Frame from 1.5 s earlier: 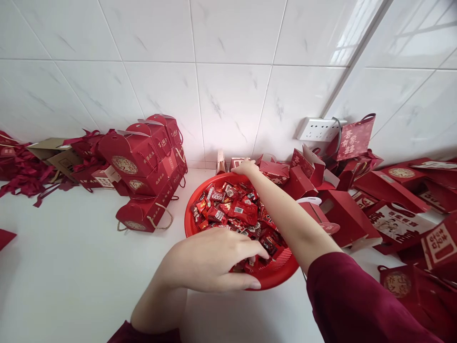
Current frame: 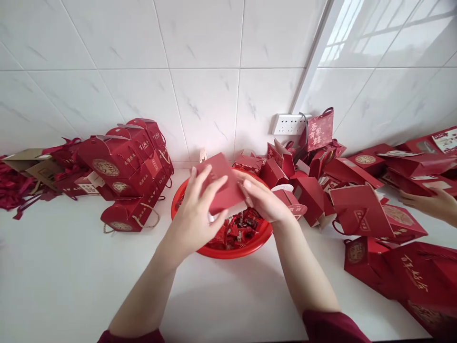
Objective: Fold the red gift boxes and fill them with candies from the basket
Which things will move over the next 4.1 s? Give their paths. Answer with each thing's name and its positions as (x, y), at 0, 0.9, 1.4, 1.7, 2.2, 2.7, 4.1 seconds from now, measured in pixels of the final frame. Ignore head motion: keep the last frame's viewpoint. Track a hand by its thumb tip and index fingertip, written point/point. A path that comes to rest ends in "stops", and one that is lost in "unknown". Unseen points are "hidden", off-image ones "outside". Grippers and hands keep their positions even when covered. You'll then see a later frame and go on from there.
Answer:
red gift box with white interior: (221, 186) (219, 185) (219, 189) (215, 190) (213, 186) (221, 190) (230, 195)
left hand: (221, 206)/(224, 178) (203, 177)/(192, 165) (210, 186)/(195, 193) (201, 187)/(193, 204) (196, 186)/(192, 204) (205, 190)/(193, 203) (224, 207)/(227, 218)
right hand: (240, 184)/(227, 171) (241, 171)/(241, 183) (243, 173)/(242, 188) (240, 176)/(240, 177) (224, 198)/(227, 205) (237, 191)/(242, 204) (243, 182)/(239, 181)

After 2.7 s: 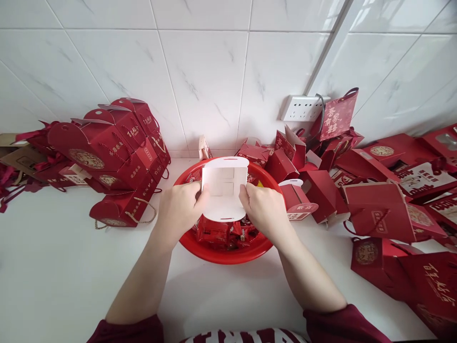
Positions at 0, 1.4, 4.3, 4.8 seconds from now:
red gift box with white interior: (224, 190) (235, 196) hidden (189, 172)
left hand: (204, 187)/(190, 204) (227, 210)/(230, 221) unknown
right hand: (242, 188)/(248, 204) (250, 179)/(244, 177) (243, 222)/(232, 221) (257, 214)/(242, 203)

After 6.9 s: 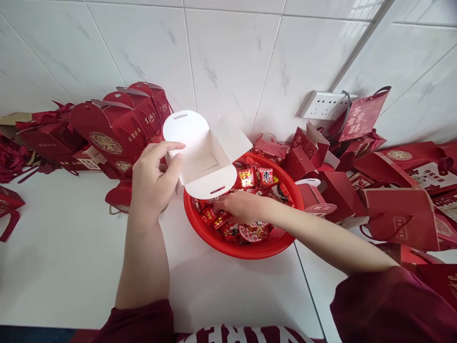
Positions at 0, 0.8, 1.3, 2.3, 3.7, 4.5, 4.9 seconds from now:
red gift box with white interior: (201, 156) (254, 221) (261, 225) (182, 145) (212, 152) (258, 221) (255, 218)
red wrapped candy with white label: hidden (247, 218) (247, 226) (198, 160) (216, 166) (256, 225) (255, 230)
small dark red wrapped candy: hidden hidden hidden hidden hidden (263, 199) (253, 200)
left hand: (177, 159)/(185, 150) (239, 235)/(246, 205) (249, 233)/(250, 219) (171, 160)/(169, 138) (197, 165)/(199, 143) (247, 228)/(258, 204) (256, 239)/(236, 230)
right hand: (230, 220)/(221, 216) (262, 211)/(258, 215) (264, 224)/(263, 230) unknown

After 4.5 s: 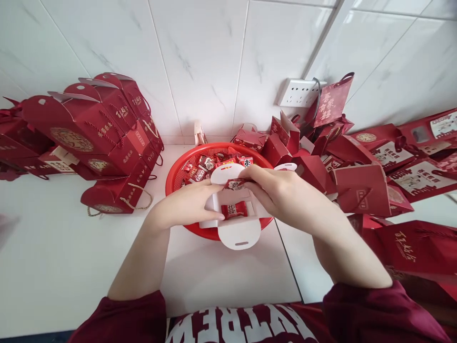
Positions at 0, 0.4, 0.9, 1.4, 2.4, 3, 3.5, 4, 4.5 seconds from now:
red gift box with white interior: (236, 206) (233, 204) (235, 207) (235, 208) (159, 136) (165, 138) (160, 136) (162, 137) (239, 188)
small dark red wrapped candy: (236, 184) (230, 188) (226, 195) (222, 203) hidden hidden hidden hidden hidden
dark red candy packet with white lettering: hidden hidden hidden hidden hidden hidden hidden (227, 172) (264, 163)
left hand: (224, 213)/(236, 190) (233, 222)/(216, 216) (226, 223)/(218, 214) (224, 210)/(216, 210) (136, 152)/(136, 123) (138, 152)/(147, 132) (133, 152)/(141, 131) (135, 154)/(146, 137) (218, 185)/(231, 182)
right hand: (254, 183)/(242, 183) (241, 188)/(239, 193) unknown

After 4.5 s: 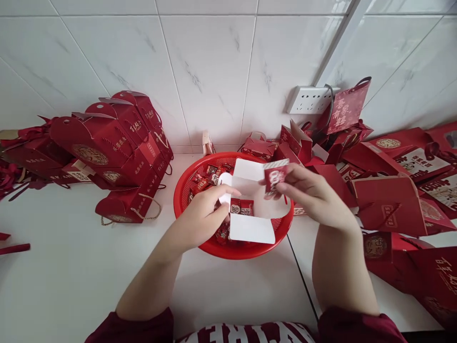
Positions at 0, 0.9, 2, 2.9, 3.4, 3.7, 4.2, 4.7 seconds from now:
red gift box with white interior: (249, 202) (250, 208) (248, 206) (249, 197) (250, 197) (260, 197) (262, 209) (253, 201)
dark red candy packet with white lettering: (276, 179) hidden (242, 206) hidden hidden hidden hidden hidden
left hand: (227, 200)/(240, 196) (239, 233)/(231, 239) (206, 206)/(212, 186) (235, 204)/(231, 182) (245, 216)/(250, 213) (233, 206)/(242, 218) (240, 217)/(249, 212) (252, 224)/(247, 207)

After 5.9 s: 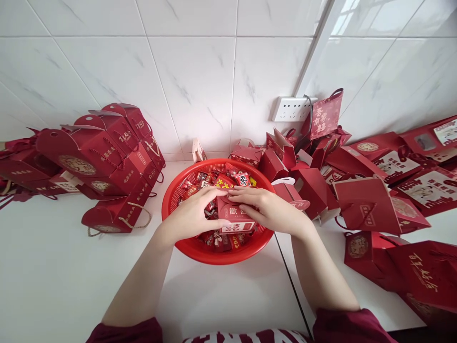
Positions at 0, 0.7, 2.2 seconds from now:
red gift box with white interior: (236, 213) (237, 217) (220, 213)
left hand: (229, 221)/(227, 193) (235, 218)/(227, 192) (215, 218)/(216, 192)
right hand: (243, 206)/(224, 200) (245, 206)/(226, 197) (239, 218)/(228, 188)

